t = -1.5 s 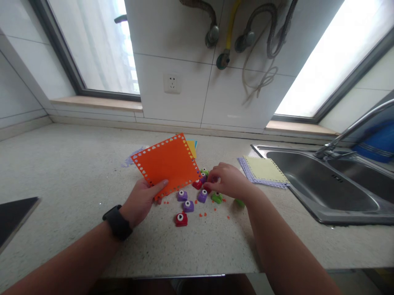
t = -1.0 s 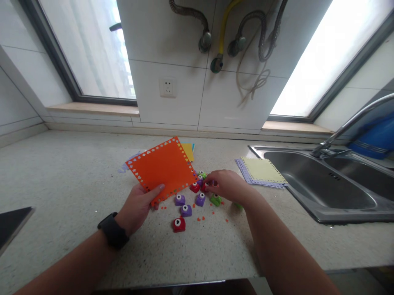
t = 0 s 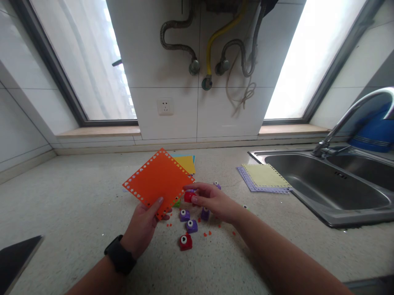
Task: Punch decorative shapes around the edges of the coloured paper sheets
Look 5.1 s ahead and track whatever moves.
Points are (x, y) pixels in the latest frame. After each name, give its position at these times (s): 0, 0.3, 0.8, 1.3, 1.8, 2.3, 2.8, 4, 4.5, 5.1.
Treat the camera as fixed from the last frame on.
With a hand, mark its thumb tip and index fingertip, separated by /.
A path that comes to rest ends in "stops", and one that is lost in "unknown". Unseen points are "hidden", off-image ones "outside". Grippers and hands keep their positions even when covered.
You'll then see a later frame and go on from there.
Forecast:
orange paper sheet with punched edges: (159, 180) (172, 183) (176, 209) (180, 217) (178, 214) stops
red craft punch: (190, 197) (202, 190) (214, 199) (208, 196) (211, 176) (217, 172) (210, 178) (206, 184) (205, 187) (201, 191)
left hand: (165, 199)/(165, 194) (153, 195)/(162, 189) (147, 198)/(164, 197) (176, 210)/(176, 201) (172, 209)/(171, 203) (171, 208)/(170, 203) (170, 206)/(169, 205) (170, 205)/(170, 206) (170, 207)/(170, 203) (170, 207)/(169, 202)
right hand: (190, 199)/(184, 189) (204, 190)/(196, 185) (213, 194)/(206, 196) (208, 192)/(202, 192) (214, 180)/(208, 167) (221, 175)/(222, 165) (211, 188)/(212, 173) (207, 194)/(207, 178) (203, 188)/(200, 184) (199, 191)/(200, 193)

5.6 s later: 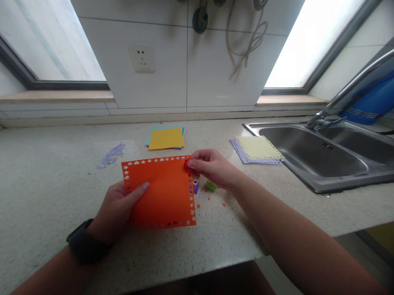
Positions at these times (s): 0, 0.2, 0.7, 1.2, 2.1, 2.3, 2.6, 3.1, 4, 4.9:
red craft punch: (189, 165) (189, 165) (189, 166) (188, 166) (188, 167) (188, 167) (188, 167) (190, 169) (203, 151) (208, 154)
right hand: (186, 163)/(189, 166) (185, 164)/(190, 167) (185, 164)/(190, 167) (185, 164)/(190, 167) (186, 164)/(189, 168) (186, 164)/(190, 168) (186, 165)/(190, 168) (185, 169)/(194, 168) (200, 146)/(200, 150) unknown

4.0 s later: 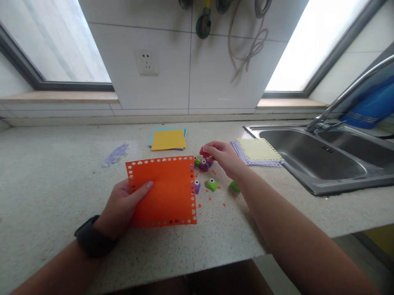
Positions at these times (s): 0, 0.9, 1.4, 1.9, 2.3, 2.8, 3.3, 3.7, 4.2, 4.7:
orange paper sheet with punched edges: (163, 192) (165, 198) (168, 206) (171, 209) (171, 189) (171, 164) (166, 161) (164, 163) (161, 164) (161, 165)
red craft punch: (204, 152) (209, 155) stops
left hand: (155, 182)/(157, 178) (157, 185)/(158, 179) (160, 190)/(162, 182) (164, 192)/(169, 183) (154, 179)/(161, 181) (160, 182)/(162, 181) (155, 178)/(155, 178) (155, 182)/(159, 183) (158, 182)/(162, 189) (158, 183)/(161, 188)

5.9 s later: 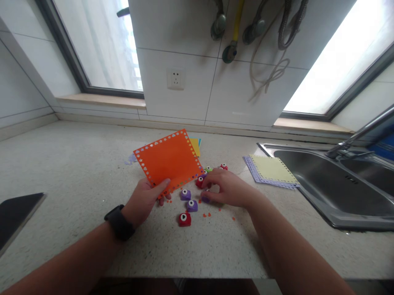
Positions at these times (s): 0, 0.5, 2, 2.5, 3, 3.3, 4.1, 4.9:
orange paper sheet with punched edges: (169, 162) (166, 161) (161, 159) (162, 159) (161, 160) (162, 160) (163, 161) (160, 189)
purple craft punch: (192, 206) (195, 198) (203, 172) (202, 174) stops
left hand: (170, 180)/(171, 183) (169, 179)/(170, 182) (169, 180)/(166, 187) (169, 180)/(166, 185) (168, 181)/(166, 185) (169, 182)/(167, 187) (170, 183)/(167, 192) (163, 183)/(162, 171)
right hand: (202, 196)/(202, 191) (197, 205)/(197, 197) (202, 177)/(200, 170) (200, 179)/(198, 173) (200, 180)/(199, 173) stops

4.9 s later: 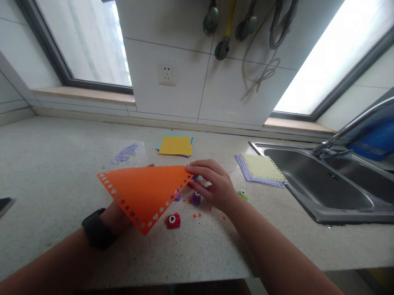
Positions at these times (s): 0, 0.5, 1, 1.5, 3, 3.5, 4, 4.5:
orange paper sheet with punched edges: (147, 190) (144, 175) (142, 162) (139, 155) outside (167, 249) (174, 219) (170, 215)
purple craft punch: (191, 175) (193, 174) (193, 171) (196, 169) outside outside (227, 249) (223, 248)
right hand: (191, 182)/(186, 171) (191, 180)/(188, 173) (193, 179)/(188, 170) (198, 164)/(195, 167) outside outside/(249, 270) (235, 246)/(221, 227) (229, 245)/(217, 232)

